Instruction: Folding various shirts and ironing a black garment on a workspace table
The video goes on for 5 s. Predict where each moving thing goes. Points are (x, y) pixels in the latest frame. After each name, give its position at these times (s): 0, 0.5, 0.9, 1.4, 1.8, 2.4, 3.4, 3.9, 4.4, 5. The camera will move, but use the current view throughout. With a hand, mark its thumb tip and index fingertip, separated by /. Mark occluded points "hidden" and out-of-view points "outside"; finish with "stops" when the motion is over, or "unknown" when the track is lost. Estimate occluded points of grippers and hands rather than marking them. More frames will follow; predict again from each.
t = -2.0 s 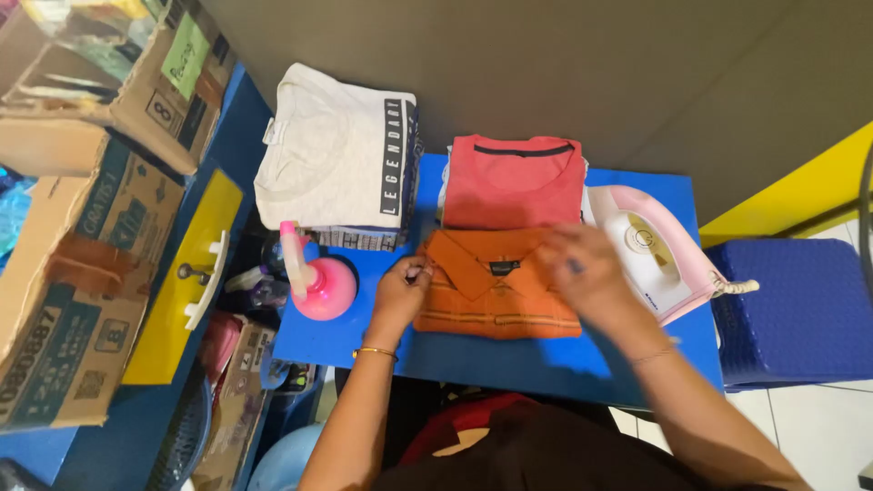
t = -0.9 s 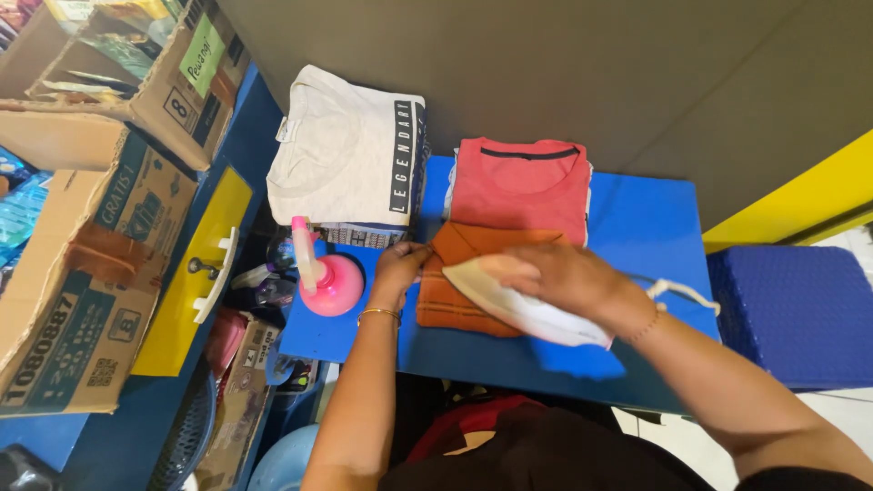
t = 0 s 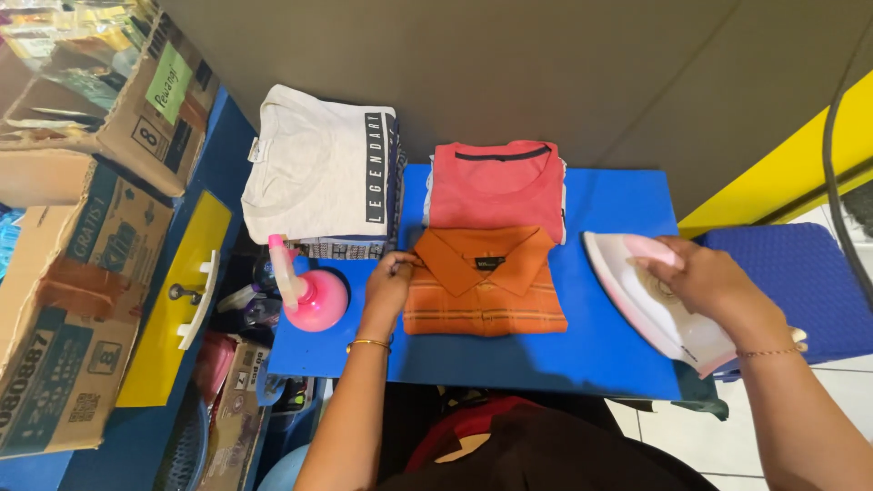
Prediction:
pink and white iron: (662, 300) (627, 246) (635, 247) stops
orange striped polo shirt: (484, 284) (484, 284) (487, 278) (492, 231) (497, 188) (491, 172) (498, 186) stops
left hand: (406, 265)/(418, 262) (434, 255)/(406, 253) (437, 263)/(419, 276) (425, 212)/(420, 206) (446, 170)/(437, 177) (440, 168)/(423, 151) (450, 214)/(441, 194) (436, 228)/(433, 192) (391, 203)/(352, 170) (342, 180)/(338, 160)
right hand: (644, 261)/(646, 244) (598, 208)/(615, 196) (533, 282)/(546, 274) (542, 241)/(558, 232) (532, 181)/(563, 159) (514, 182)/(530, 152) (484, 241)/(463, 207) (485, 231)/(466, 199) (479, 268)/(469, 238) (469, 251)/(462, 238)

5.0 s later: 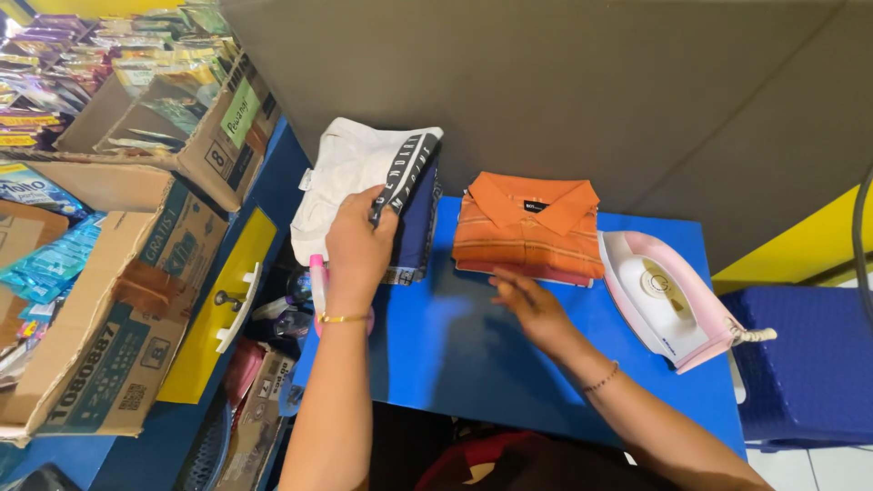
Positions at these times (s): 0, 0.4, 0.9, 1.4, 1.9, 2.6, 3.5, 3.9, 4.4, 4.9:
white and black printed T-shirt: (362, 184) (441, 253) (430, 326) (468, 335) (497, 344) (511, 348) stops
left hand: (385, 210)/(382, 190) (475, 315)/(482, 292) (373, 292)/(428, 280) (465, 326)/(466, 308) (442, 352)/(427, 289) (478, 341)/(471, 310) (425, 316)/(409, 294) (423, 309)/(415, 301) (409, 307)/(408, 299) (428, 376)/(418, 354)
right hand: (497, 285)/(491, 271) (481, 256)/(477, 251) (493, 357)/(449, 334) (458, 313)/(469, 265) (558, 294)/(553, 257) (539, 353)/(544, 320) (438, 285)/(433, 266) (434, 263)/(437, 256) (451, 385)/(449, 349) (453, 390)/(447, 348)

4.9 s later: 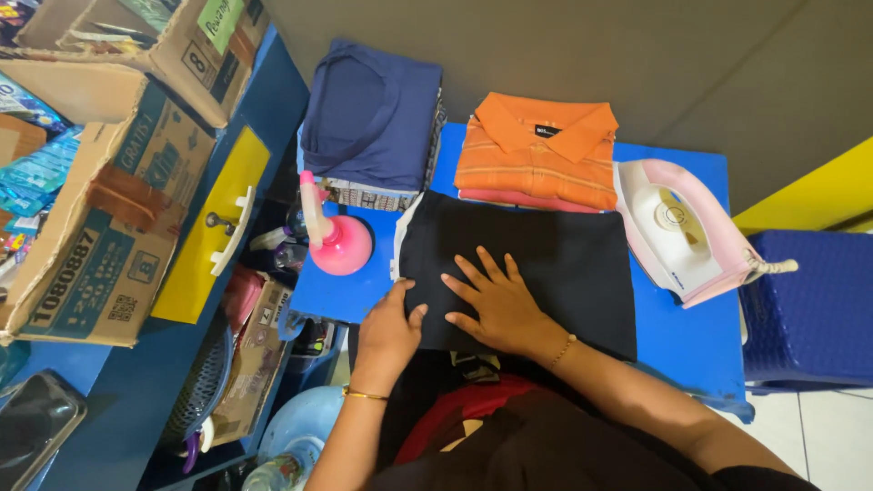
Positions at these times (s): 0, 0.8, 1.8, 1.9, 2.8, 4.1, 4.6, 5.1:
pink and white iron: (681, 228) (681, 228) (681, 228) (681, 228) (715, 243) (630, 277) (539, 307) (522, 327)
left hand: (424, 305)/(414, 284) (482, 280)/(466, 245) (495, 250)/(471, 220) (495, 250)/(471, 220) (471, 245)/(447, 205) (452, 244)/(442, 205) (409, 262)/(398, 234) (409, 261)/(401, 232)
right hand: (449, 319)/(444, 279) (539, 302)/(551, 264) (553, 271)/(579, 245) (554, 270)/(579, 244) (721, 211)/(740, 187) (607, 255)/(609, 225) (520, 315)/(507, 281) (499, 347)/(488, 312)

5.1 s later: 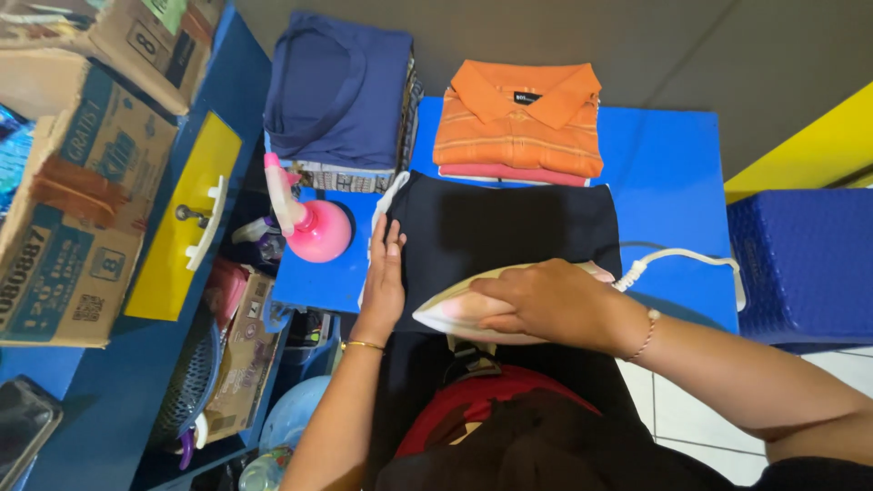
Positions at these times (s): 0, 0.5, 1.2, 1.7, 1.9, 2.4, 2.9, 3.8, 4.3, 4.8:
pink and white iron: (507, 306) (551, 239) (692, 247) (669, 189) (655, 174) (659, 166) stops
white and black printed T-shirt: (496, 251) (496, 251) (496, 251) (496, 251) (496, 251) (496, 251) (487, 259) (477, 259) (486, 259) (481, 247)
left hand: (390, 246)/(382, 216) (450, 234)/(431, 194) (461, 235)/(443, 205) (463, 235)/(445, 206) (463, 236)/(445, 206) (463, 236)/(444, 206) (464, 233)/(444, 206) (464, 237)/(482, 200) (422, 256)/(406, 242) (404, 212)/(400, 206)
right hand: (486, 327)/(474, 292) (529, 225)/(526, 206) (674, 216)/(680, 191) (648, 144)/(667, 139) (629, 124)/(656, 137) (611, 246)/(637, 228) (575, 257)/(583, 234) (512, 275)/(520, 247) (524, 203)/(534, 192) (532, 189)/(544, 181)

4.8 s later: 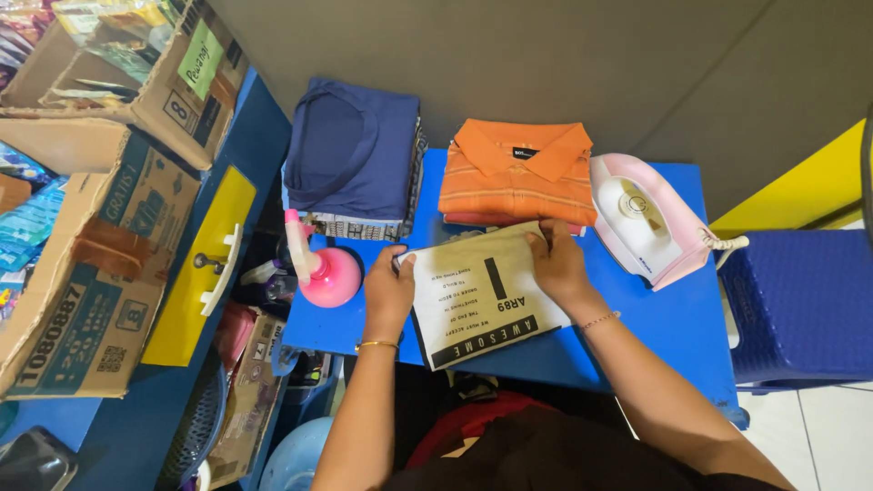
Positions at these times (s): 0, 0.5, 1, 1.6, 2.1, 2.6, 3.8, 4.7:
pink and white iron: (647, 217) (647, 217) (647, 217) (647, 217) (647, 217) (647, 217) (497, 267) (496, 301)
left hand: (408, 257)/(405, 251) (411, 245)/(409, 239) (409, 247)/(403, 246) (455, 272)/(440, 249) (470, 286)/(443, 259) (478, 277)/(456, 250) (437, 289)/(407, 244) (376, 279)/(349, 267)
right hand: (529, 235)/(540, 227) (470, 307)/(473, 265) (471, 307)/(474, 263) (470, 307)/(475, 264) (477, 292)/(487, 250) (525, 269)/(530, 238) (474, 247)/(472, 222) (471, 303)/(472, 280)

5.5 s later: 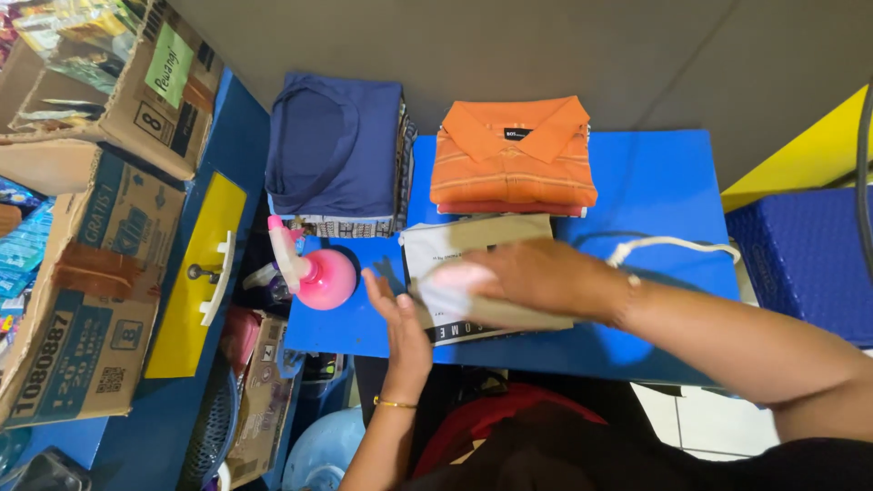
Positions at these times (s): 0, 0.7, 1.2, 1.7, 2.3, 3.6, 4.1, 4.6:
pink and white iron: (494, 296) (623, 278) (673, 249) (656, 214) stops
left hand: (396, 297)/(358, 272) (448, 272)/(430, 247) (449, 273)/(431, 244) (456, 273)/(420, 233) (521, 332)/(517, 299) (429, 299)/(401, 266) (424, 255)/(397, 237) (409, 243)/(395, 222)
right hand: (477, 293)/(466, 272) (611, 250)/(606, 221) (664, 205)/(676, 185) (600, 240)/(616, 257) (533, 268)/(535, 232) (527, 277)/(558, 226) (470, 330)/(465, 292) (491, 305)/(482, 278)

